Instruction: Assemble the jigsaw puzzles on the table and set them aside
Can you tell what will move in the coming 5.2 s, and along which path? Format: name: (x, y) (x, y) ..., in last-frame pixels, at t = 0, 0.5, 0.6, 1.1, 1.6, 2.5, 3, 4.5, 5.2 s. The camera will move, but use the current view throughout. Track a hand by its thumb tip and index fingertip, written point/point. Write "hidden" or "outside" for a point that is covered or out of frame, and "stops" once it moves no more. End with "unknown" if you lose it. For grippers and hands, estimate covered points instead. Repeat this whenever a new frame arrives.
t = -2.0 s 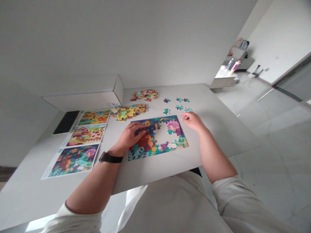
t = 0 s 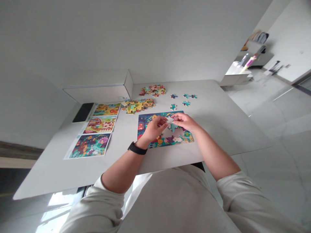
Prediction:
light teal puzzle piece: (170, 120) (170, 124) (171, 125) (169, 126) (168, 130) (170, 130) (171, 132) stops
left hand: (168, 124)/(167, 121) (168, 124)/(166, 121) (168, 125)/(166, 122) (163, 125)/(165, 124) (165, 130)/(166, 128) (165, 130)/(167, 130) (166, 132)/(168, 130) (159, 125)/(161, 121) (160, 125)/(160, 122)
right hand: (172, 123)/(170, 118) (171, 125)/(170, 120) (171, 125)/(171, 121) (171, 127)/(170, 124) (169, 130)/(167, 128) (172, 130)/(171, 129) (174, 130)/(171, 129) (177, 123)/(176, 122) (175, 110)/(175, 107)

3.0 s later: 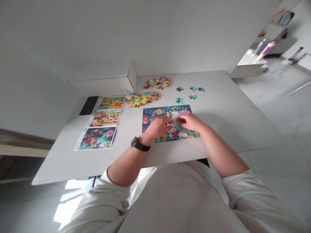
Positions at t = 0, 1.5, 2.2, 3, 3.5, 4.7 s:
teal and green puzzle piece: (179, 101) (179, 101) (179, 102) (179, 107) (170, 112) (170, 126)
left hand: (171, 127)/(173, 125) (164, 120)/(166, 116) (165, 119)/(165, 116) (163, 110)/(163, 109) (169, 117)/(167, 112) (161, 111)/(160, 106)
right hand: (179, 124)/(176, 123) (183, 117)/(182, 117) (180, 104)/(181, 101) (180, 107)/(183, 103) (172, 115)/(174, 111) (169, 127)/(170, 125)

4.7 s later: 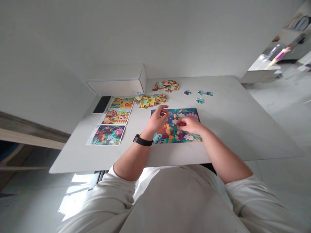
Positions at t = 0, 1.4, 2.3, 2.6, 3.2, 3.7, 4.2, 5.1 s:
dark blue puzzle piece: (188, 93) (188, 93) (188, 93) (188, 93) (188, 93) (188, 93) (187, 93) (188, 99)
left hand: (168, 113)/(168, 108) (172, 131)/(173, 128) (175, 130)/(174, 127) (170, 119)/(172, 117) (167, 123)/(169, 116) (168, 114)/(169, 113) (167, 111)/(168, 111) (169, 110)/(170, 109)
right hand: (176, 129)/(177, 127) (180, 132)/(178, 129) (180, 129)/(177, 127) (190, 115)/(188, 114) (190, 121)/(189, 114) (192, 114)/(191, 112) (190, 94)/(187, 90) (190, 102)/(192, 99)

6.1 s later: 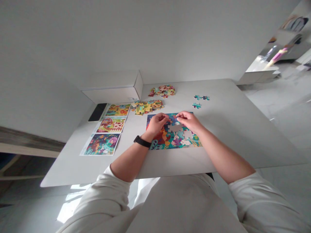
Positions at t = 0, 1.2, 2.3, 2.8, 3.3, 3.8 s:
dark blue puzzle piece: (173, 120) (172, 124) (171, 127) (171, 127) (170, 127) (172, 125)
left hand: (170, 118)/(167, 119) (168, 128)/(170, 126) (169, 131)/(170, 128) (169, 130)/(170, 127) (174, 139)/(173, 125) (174, 145)/(173, 124)
right hand: (175, 119)/(176, 118) (175, 128)/(173, 125) (175, 129)/(173, 127) (175, 129)/(173, 126) (176, 128)/(174, 128) (188, 127)/(186, 121)

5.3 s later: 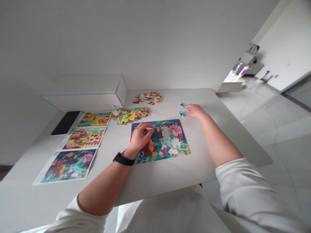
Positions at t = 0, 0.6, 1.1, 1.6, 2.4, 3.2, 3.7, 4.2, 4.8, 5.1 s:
turquoise puzzle piece with white patch: (183, 113) (184, 112) (168, 123) (162, 129) (168, 127) (174, 125) (173, 126) (173, 127) (170, 131) (164, 135)
left hand: (152, 129)/(152, 128) (152, 129)/(152, 128) (156, 130)/(156, 128) (157, 133)/(156, 125) (158, 133)/(157, 127) (158, 134)/(158, 128) (158, 134)/(158, 129) (159, 134)/(159, 129) (162, 135)/(161, 132) (165, 139)/(162, 141)
right hand: (186, 114)/(184, 109) (182, 114)/(187, 110) (169, 126)/(171, 121) (163, 133)/(164, 128) (168, 127)/(170, 124) (174, 125)/(175, 122) (173, 127)/(174, 122) (173, 126)/(173, 123) (170, 131)/(169, 127) (162, 139)/(160, 133)

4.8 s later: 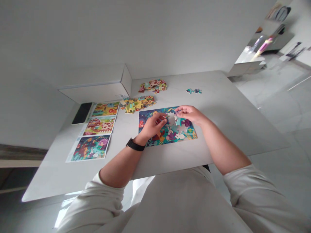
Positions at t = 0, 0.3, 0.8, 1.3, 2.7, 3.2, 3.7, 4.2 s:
turquoise puzzle piece with white patch: (176, 116) (170, 120) (171, 118) (177, 128) (180, 129) stops
left hand: (167, 120)/(167, 117) (171, 123)/(168, 126) (169, 120)/(166, 122) (173, 131)/(176, 129) (176, 141)/(180, 133) (178, 143)/(181, 133) (177, 143)/(182, 134) (170, 126)/(173, 124)
right hand: (176, 116)/(175, 112) (168, 124)/(166, 119) (172, 119)/(172, 114) (183, 126)/(181, 123) (184, 127)/(185, 124) (182, 126)/(185, 124) (186, 129)/(185, 125) (200, 98)/(198, 98)

